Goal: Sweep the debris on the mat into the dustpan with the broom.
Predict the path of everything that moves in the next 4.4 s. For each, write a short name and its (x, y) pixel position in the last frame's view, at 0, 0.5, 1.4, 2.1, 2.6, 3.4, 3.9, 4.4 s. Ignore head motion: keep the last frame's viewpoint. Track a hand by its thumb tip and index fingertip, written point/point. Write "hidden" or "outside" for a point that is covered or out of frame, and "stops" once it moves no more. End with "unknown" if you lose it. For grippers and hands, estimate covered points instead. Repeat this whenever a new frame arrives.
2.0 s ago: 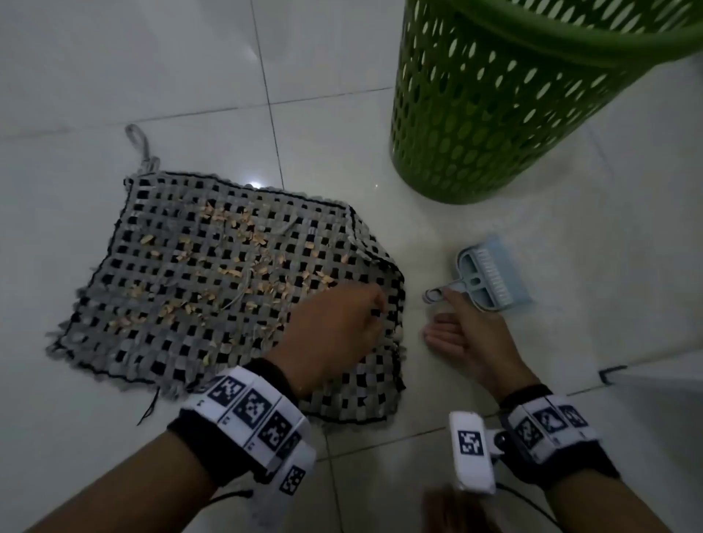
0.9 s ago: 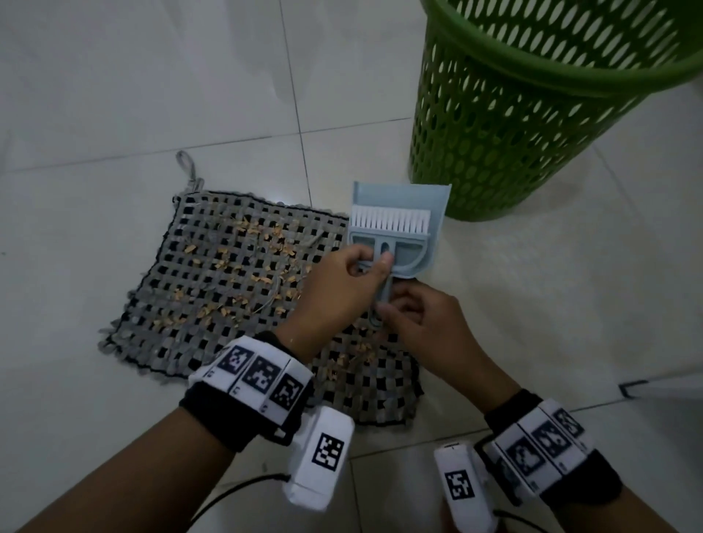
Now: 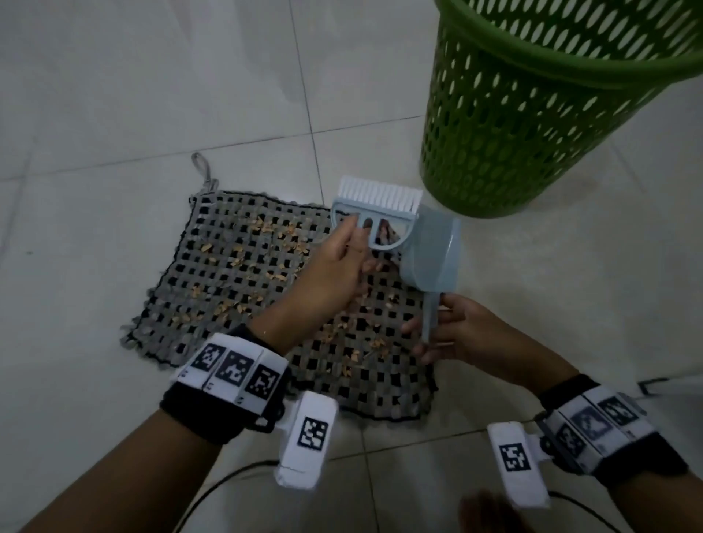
small light blue hand broom: (375, 213) (237, 220) (217, 209) (198, 234) (247, 243) (231, 218) (259, 213) (273, 203)
small light blue dustpan: (432, 253) (332, 235) (271, 274) (279, 278) (287, 279) (293, 277) (309, 275) (311, 285)
orange debris flakes: (261, 275) (261, 275) (261, 275) (261, 275) (256, 234) (265, 239) (280, 245) (282, 256)
left hand: (368, 229)/(392, 224) (220, 201)/(223, 188) (214, 211)/(207, 227) (198, 230)/(189, 254) (245, 239)/(233, 267) (225, 212)/(219, 231) (249, 214)/(247, 230) (252, 204)/(265, 206)
right hand: (424, 332)/(413, 300) (362, 266)/(366, 267) (300, 269)/(318, 296) (310, 279)/(331, 302) (315, 279)/(334, 301) (310, 301)/(319, 309) (324, 299)/(333, 311) (333, 296)/(342, 321)

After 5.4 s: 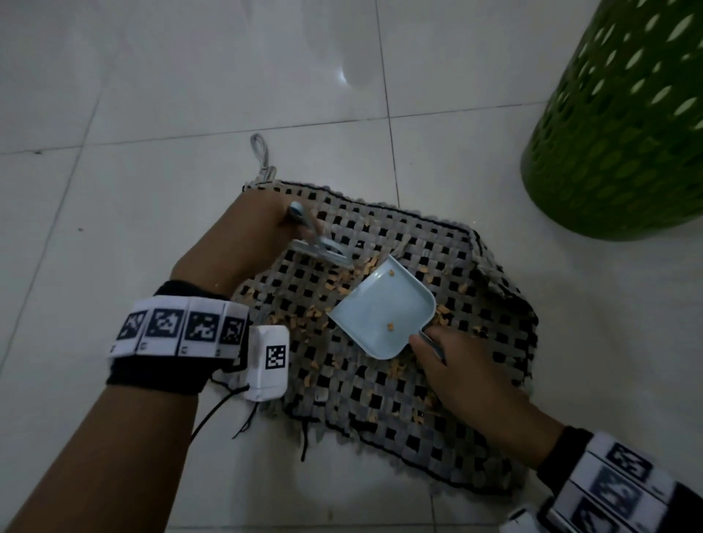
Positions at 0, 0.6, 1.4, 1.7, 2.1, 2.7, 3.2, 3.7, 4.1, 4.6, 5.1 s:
small light blue hand broom: (319, 245) (342, 216) (373, 266) (362, 254) (380, 273) (349, 282) (207, 264) (217, 243) (281, 293) (255, 295) (282, 297)
small light blue dustpan: (384, 309) (386, 308) (398, 314) (393, 320) (393, 330) (367, 332) (313, 335) (310, 327) (324, 322) (318, 327) (330, 330)
orange debris flakes: (349, 275) (348, 272) (381, 297) (373, 313) (380, 319) (362, 325) (303, 338) (300, 331) (303, 328) (297, 334) (314, 341)
left hand: (303, 222)/(320, 224) (326, 199)/(332, 201) (376, 282)/(366, 289) (354, 255)/(344, 277) (375, 270)/(363, 281) (337, 271)/(340, 270) (200, 260)/(192, 290) (208, 244)/(206, 265) (277, 298)/(274, 325) (259, 292)/(253, 323) (285, 305)/(279, 333)
right hand: (413, 333)/(420, 362) (414, 332)/(422, 361) (413, 338)/(422, 367) (411, 346)/(424, 377) (402, 355)/(409, 391) (375, 370)/(370, 383) (340, 347)/(366, 377) (336, 335)/(368, 347) (334, 335)/(364, 347) (340, 336)/(367, 357) (356, 337)/(382, 367)

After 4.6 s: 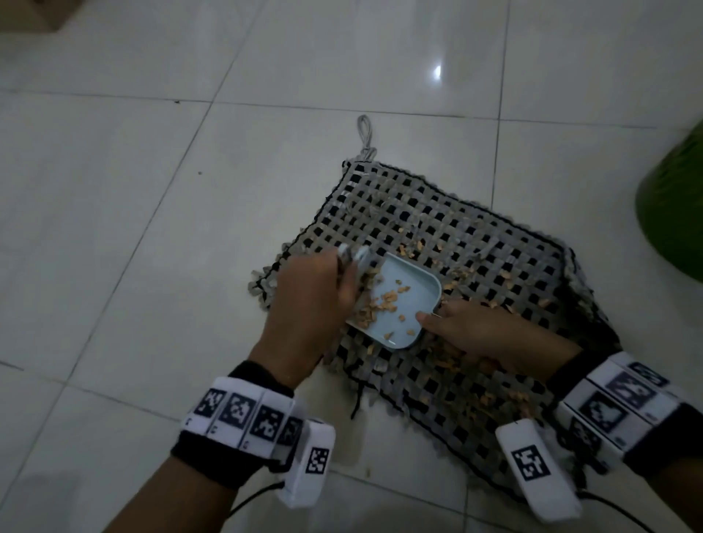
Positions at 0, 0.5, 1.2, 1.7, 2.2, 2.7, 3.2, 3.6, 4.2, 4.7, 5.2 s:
small light blue hand broom: (356, 257) (379, 265) (342, 246) (366, 281) (390, 284) (395, 275) (378, 274) (326, 278) (340, 279) (379, 299) (424, 318)
small light blue dustpan: (399, 302) (408, 308) (405, 312) (413, 315) (427, 326) (437, 341) (441, 343) (444, 355) (444, 360) (445, 359) (456, 359)
orange debris flakes: (382, 302) (397, 313) (395, 318) (401, 323) (412, 332) (425, 345) (428, 350) (429, 362) (427, 366) (428, 363) (437, 365)
left hand: (361, 255)/(347, 282) (381, 272)/(368, 297) (341, 239)/(329, 258) (365, 270)/(356, 296) (391, 287)/(376, 318) (396, 280)/(381, 309) (385, 275)/(371, 303) (334, 272)/(332, 297) (358, 279)/(363, 283) (398, 300)/(402, 313) (437, 322)/(433, 330)
right hand: (418, 316)/(440, 341) (431, 322)/(454, 354) (437, 324)/(463, 346) (444, 326)/(473, 346) (457, 339)/(484, 362) (469, 356)/(500, 383) (474, 358)/(508, 386) (473, 351)/(500, 391) (472, 359)/(512, 396) (473, 359)/(515, 392) (476, 358)/(517, 392)

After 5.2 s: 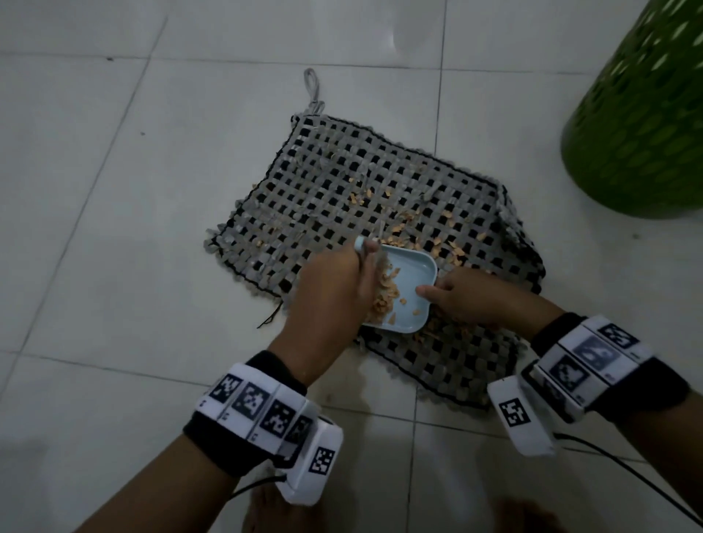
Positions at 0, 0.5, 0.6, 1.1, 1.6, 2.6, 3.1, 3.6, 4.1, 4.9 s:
small light blue hand broom: (365, 247) (375, 261) (362, 251) (356, 246) (297, 233) (258, 226) (298, 229) (301, 243) (329, 260) (326, 260)
small light blue dustpan: (401, 289) (402, 288) (401, 289) (397, 289) (392, 281) (326, 262) (338, 266) (347, 268) (357, 271) (355, 274)
orange debris flakes: (384, 296) (387, 294) (386, 294) (385, 295) (380, 287) (316, 266) (350, 280) (366, 283) stops
left hand: (375, 248)/(375, 259) (375, 259)/(375, 264) (370, 251)/(376, 252) (364, 246)/(368, 253) (271, 208)/(284, 202) (248, 206)/(261, 208) (306, 225)/(312, 237) (299, 230)/(310, 227) (313, 242)/(324, 239) (299, 232)/(310, 230)
right hand: (419, 286)/(453, 310) (418, 288)/(453, 310) (418, 288)/(454, 309) (417, 288)/(453, 311) (417, 282)/(449, 313) (348, 263)/(376, 286) (353, 268)/(384, 291) (367, 268)/(401, 292) (369, 263)/(401, 298) (365, 260)/(399, 295)

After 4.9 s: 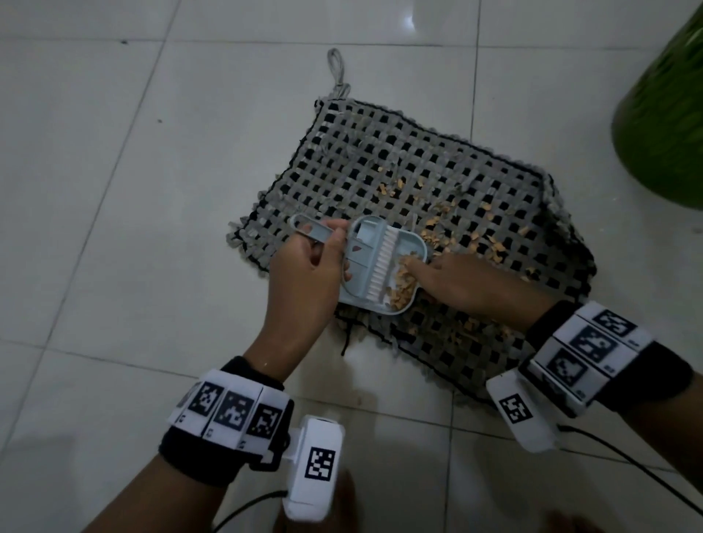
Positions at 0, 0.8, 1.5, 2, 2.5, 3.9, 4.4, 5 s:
small light blue hand broom: (364, 257) (291, 231) (328, 257) (371, 250) (310, 253) (313, 199) (371, 223) (403, 136)
small light blue dustpan: (391, 271) (357, 281) (373, 281) (395, 289) (398, 284) (376, 266) (401, 252) (417, 224)
orange debris flakes: (402, 286) (376, 296) (392, 297) (402, 305) (418, 297) (393, 283) (408, 276) (418, 249)
left hand: (336, 227)/(346, 225) (296, 225)/(303, 221) (327, 234)/(341, 236) (375, 258)/(372, 265) (319, 258)/(325, 287) (318, 195)/(317, 216) (367, 208)/(381, 201) (407, 127)/(400, 143)
right hand: (403, 257)/(440, 294) (386, 280)/(399, 312) (403, 282)/(420, 310) (414, 294)/(438, 324) (432, 280)/(454, 309) (409, 275)/(423, 308) (418, 274)/(417, 305) (425, 256)/(417, 285)

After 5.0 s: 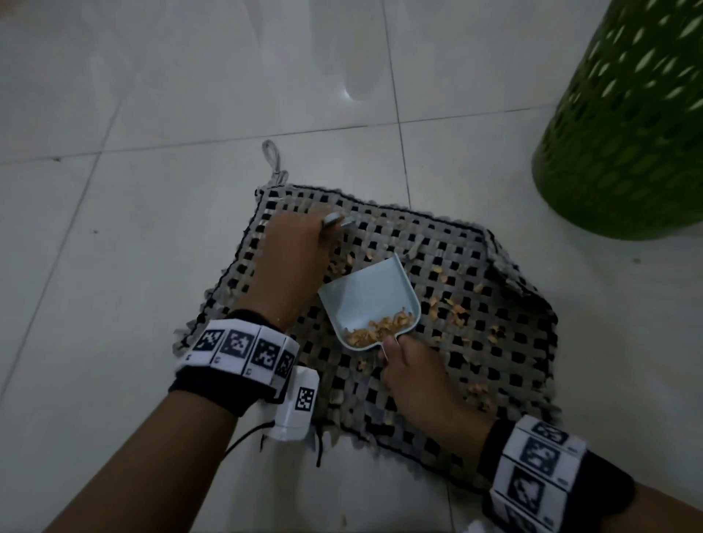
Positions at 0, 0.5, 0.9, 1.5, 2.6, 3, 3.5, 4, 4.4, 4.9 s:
small light blue hand broom: (339, 221) (341, 220) (359, 258) (363, 290) (343, 252) (352, 248) (309, 224) (312, 235) (328, 245) (375, 276)
small light blue dustpan: (371, 302) (371, 304) (378, 319) (385, 330) stops
orange debris flakes: (378, 329) (379, 329) (383, 343) (390, 355) stops
left hand: (340, 214)/(339, 225) (332, 213)/(341, 206) (351, 254)/(363, 244) (354, 277)/(368, 272) (340, 240)/(344, 255) (340, 249)/(351, 238) (303, 207)/(309, 223) (311, 227)/(309, 257) (331, 239)/(323, 274) (374, 261)/(365, 272)
right hand: (386, 334)/(384, 368) (387, 327)/(378, 361) (392, 343)/(383, 378) (398, 356)/(390, 392) (402, 356)/(394, 395) stops

